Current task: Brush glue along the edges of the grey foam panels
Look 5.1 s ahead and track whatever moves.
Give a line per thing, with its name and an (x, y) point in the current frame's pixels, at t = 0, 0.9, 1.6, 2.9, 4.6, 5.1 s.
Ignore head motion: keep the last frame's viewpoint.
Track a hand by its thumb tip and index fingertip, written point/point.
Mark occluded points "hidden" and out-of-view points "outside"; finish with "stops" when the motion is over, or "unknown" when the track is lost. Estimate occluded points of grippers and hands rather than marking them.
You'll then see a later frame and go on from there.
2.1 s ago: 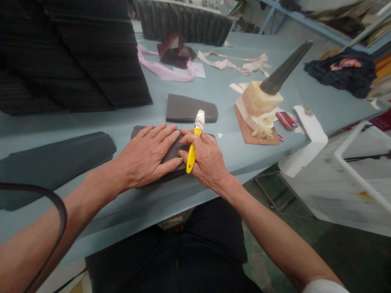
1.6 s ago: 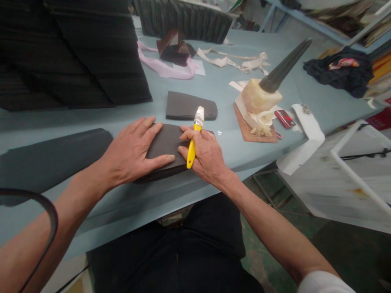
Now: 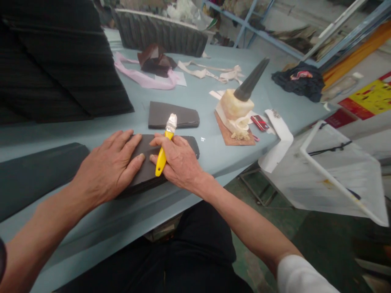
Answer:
yellow-handled glue brush: (166, 144) (211, 146) (202, 145) (207, 145) stops
left hand: (142, 155)/(139, 138) (95, 180)/(92, 141) (134, 193)/(103, 150) unknown
right hand: (152, 155)/(150, 145) (206, 147)/(201, 137) (196, 145)/(194, 139) (200, 144)/(197, 136) (204, 143)/(199, 137) (203, 144)/(199, 137)

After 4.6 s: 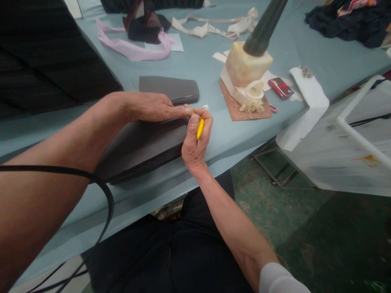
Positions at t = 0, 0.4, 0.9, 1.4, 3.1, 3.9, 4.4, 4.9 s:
yellow-handled glue brush: (202, 123) (203, 123) (203, 124) (200, 124) (206, 126) (124, 157) (133, 149) (133, 152)
thick stack of tapered grey foam panels: (147, 146) (147, 147) (145, 147) (138, 147) (141, 143) (138, 146) (133, 146) (133, 146)
left hand: (192, 106)/(168, 117) (192, 109)/(168, 124) (187, 108)/(169, 124) (169, 106)/(163, 112) unknown
right hand: (195, 118)/(191, 112) (196, 119)/(192, 112) (188, 121)/(191, 110) (190, 123)/(188, 112) (195, 127)/(197, 117) (103, 182)/(108, 170) (116, 176)/(121, 166) (114, 178)/(122, 166)

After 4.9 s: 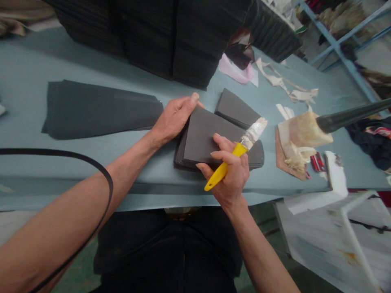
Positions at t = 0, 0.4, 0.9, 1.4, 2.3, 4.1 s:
yellow-handled glue brush: (236, 153) (236, 152) (298, 161) (273, 160) (267, 161) (298, 165)
left hand: (205, 90)/(203, 116) (196, 82)/(203, 114) (194, 89)/(204, 108) unknown
right hand: (196, 162)/(209, 156) (198, 160)/(209, 155) (277, 153)/(284, 150) (269, 153)/(264, 148) (265, 155)/(259, 150) (281, 158)/(284, 154)

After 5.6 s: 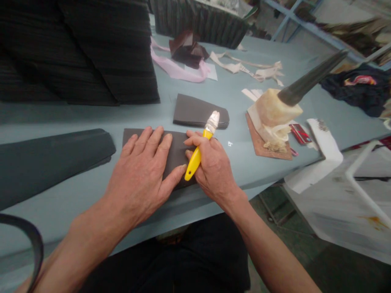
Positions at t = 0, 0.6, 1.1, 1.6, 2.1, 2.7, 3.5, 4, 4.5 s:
yellow-handled glue brush: (203, 145) (202, 148) (200, 146) (208, 138) (257, 149) (242, 164) (233, 161) (234, 161) (241, 163)
thick stack of tapered grey foam panels: (171, 157) (170, 155) (171, 159) (173, 161) (172, 159) (170, 163) (177, 163) (176, 163) (182, 162)
left hand: (180, 164)/(171, 136) (180, 164)/(171, 139) (178, 163)/(169, 138) (176, 162)/(168, 136) (174, 156)/(167, 133) (188, 132)/(177, 126) (209, 133)/(188, 142) (210, 135)/(189, 144) (157, 104)/(149, 120)
right hand: (189, 151)/(182, 145) (188, 153)/(182, 147) (188, 152)/(181, 144) (193, 146)/(186, 138) (238, 146)/(238, 140) (219, 165)/(228, 156) (206, 166)/(220, 153) (206, 166)/(221, 154) (213, 169)/(226, 158)

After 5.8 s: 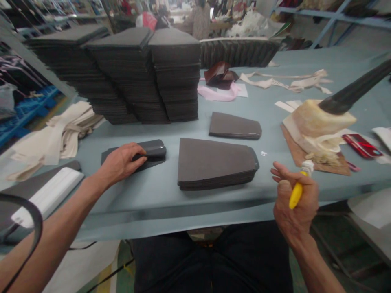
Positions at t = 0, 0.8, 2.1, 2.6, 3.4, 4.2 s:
yellow-handled glue brush: (301, 184) (324, 189) (307, 184) (304, 185) (309, 190) (311, 190)
thin tapered dark green-black sheet: (134, 156) (133, 156) (140, 173) (139, 173) (139, 175) (138, 163)
left hand: (147, 158)/(145, 157) (143, 156)/(142, 156) (125, 177)/(110, 167) (121, 178)/(101, 173) (119, 180)/(116, 181) (117, 174)/(118, 166)
right hand: (277, 179)/(281, 176) (296, 186)/(299, 180) (285, 179)/(283, 176) (282, 179)/(281, 176) (288, 184)/(287, 182) (291, 183)/(290, 182)

